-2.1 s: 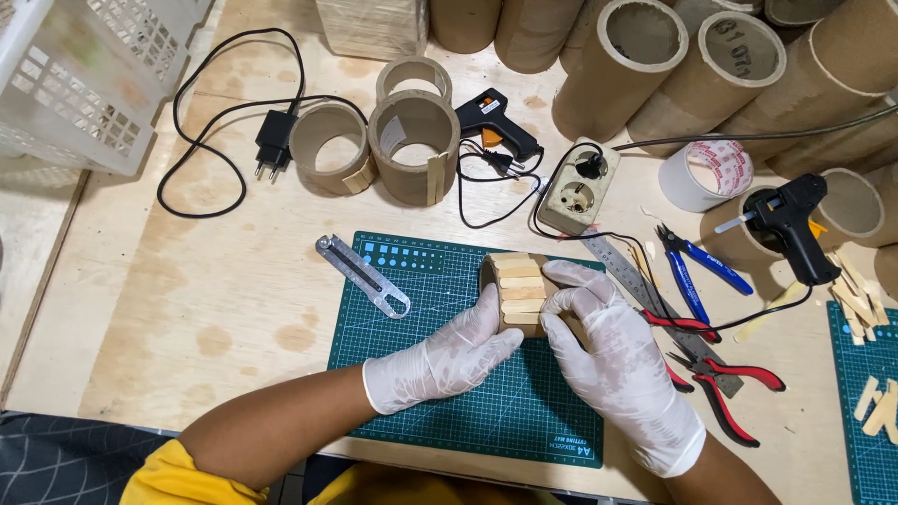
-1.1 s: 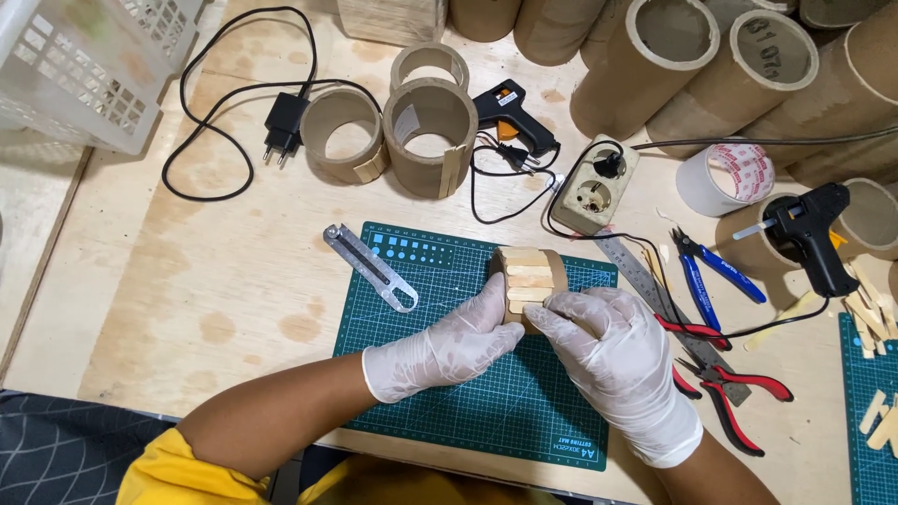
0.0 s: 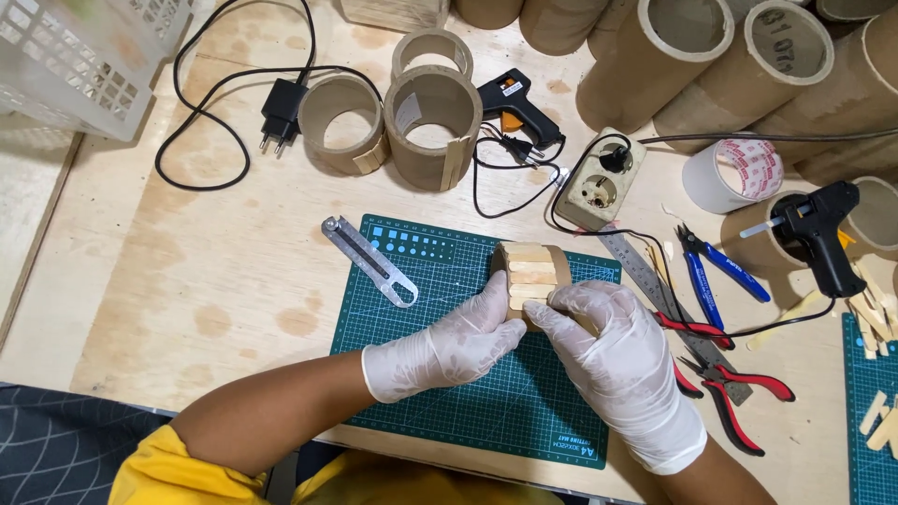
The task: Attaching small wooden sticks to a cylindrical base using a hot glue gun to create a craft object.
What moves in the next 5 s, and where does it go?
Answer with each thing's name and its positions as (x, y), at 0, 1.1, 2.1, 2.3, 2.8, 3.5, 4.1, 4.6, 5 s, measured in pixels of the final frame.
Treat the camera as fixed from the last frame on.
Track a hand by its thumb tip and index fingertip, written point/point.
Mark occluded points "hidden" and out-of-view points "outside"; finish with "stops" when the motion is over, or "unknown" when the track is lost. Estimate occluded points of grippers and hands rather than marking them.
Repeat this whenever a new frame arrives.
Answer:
left hand: (526, 325)/(528, 268) (520, 332)/(514, 280) (526, 321)/(529, 281) (528, 321)/(537, 292) (518, 321)/(535, 291) (529, 327)/(541, 291) (522, 316)/(536, 276) (531, 336)/(545, 290) (535, 335)/(548, 298)
right hand: (544, 318)/(534, 300) (544, 319)/(552, 259) (535, 325)/(548, 260) (543, 327)/(553, 254) (545, 338)/(553, 255) (543, 330)/(556, 262) (539, 322)/(553, 260) (544, 331)/(556, 267) (544, 341)/(562, 274)

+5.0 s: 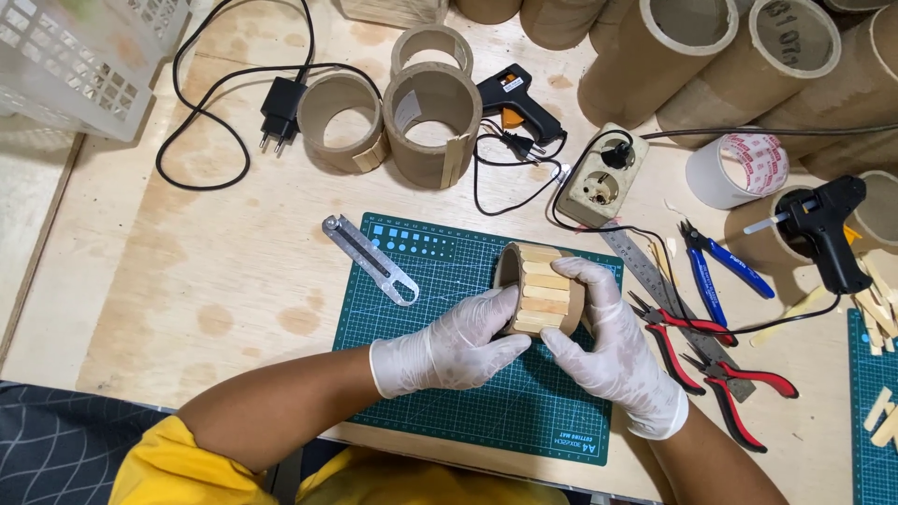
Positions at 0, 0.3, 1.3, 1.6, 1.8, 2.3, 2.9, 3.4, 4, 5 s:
cardboard ring covered with wooden sticks: (542, 289) (542, 290) (544, 298) (543, 291) (546, 285) (549, 283) (551, 283) (556, 282) stops
left hand: (534, 331)/(546, 295) (536, 337)/(543, 296) (532, 342)/(547, 306) (544, 344)/(552, 308) (530, 333)/(537, 311) (522, 325)/(535, 316) (539, 332)/(540, 306) (535, 328)/(541, 303) (506, 322)/(531, 307) (502, 291)/(516, 280)
right hand: (543, 337)/(561, 271) (543, 342)/(561, 275) (549, 346)/(562, 267) (553, 354)/(571, 280) (559, 355)/(579, 291) (561, 348)/(578, 308) (558, 348)/(569, 302) (585, 349)/(598, 278) (591, 338)/(608, 277) (579, 335)/(590, 303)

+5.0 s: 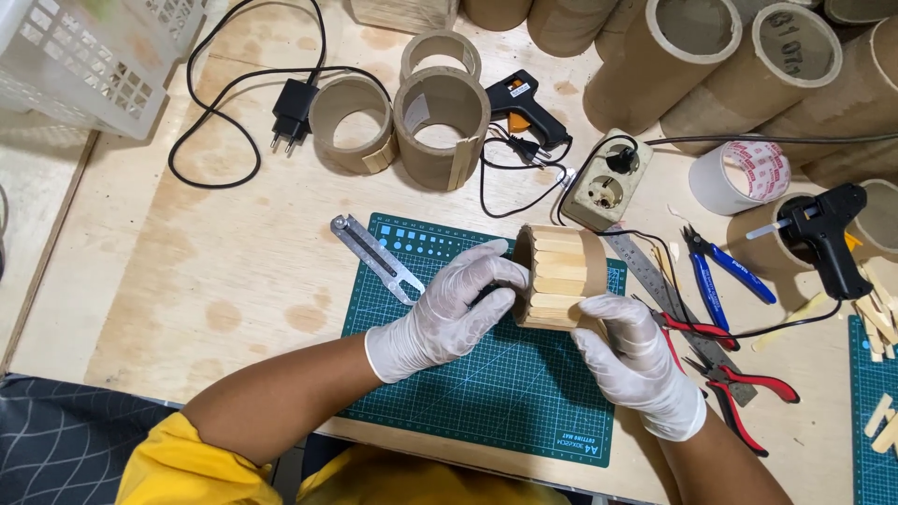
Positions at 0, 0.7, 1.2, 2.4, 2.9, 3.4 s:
cardboard ring covered with wooden sticks: (560, 278) (555, 277) (549, 279) (545, 287) stops
left hand: (510, 292)/(524, 282) (518, 297)/(523, 285) (514, 291)/(516, 286) (509, 298)/(504, 308) (507, 297)/(514, 305) (512, 299)/(501, 308)
right hand: (584, 338)/(595, 306) (573, 334)/(577, 299) (566, 336)/(572, 289) (566, 347)/(581, 296) stops

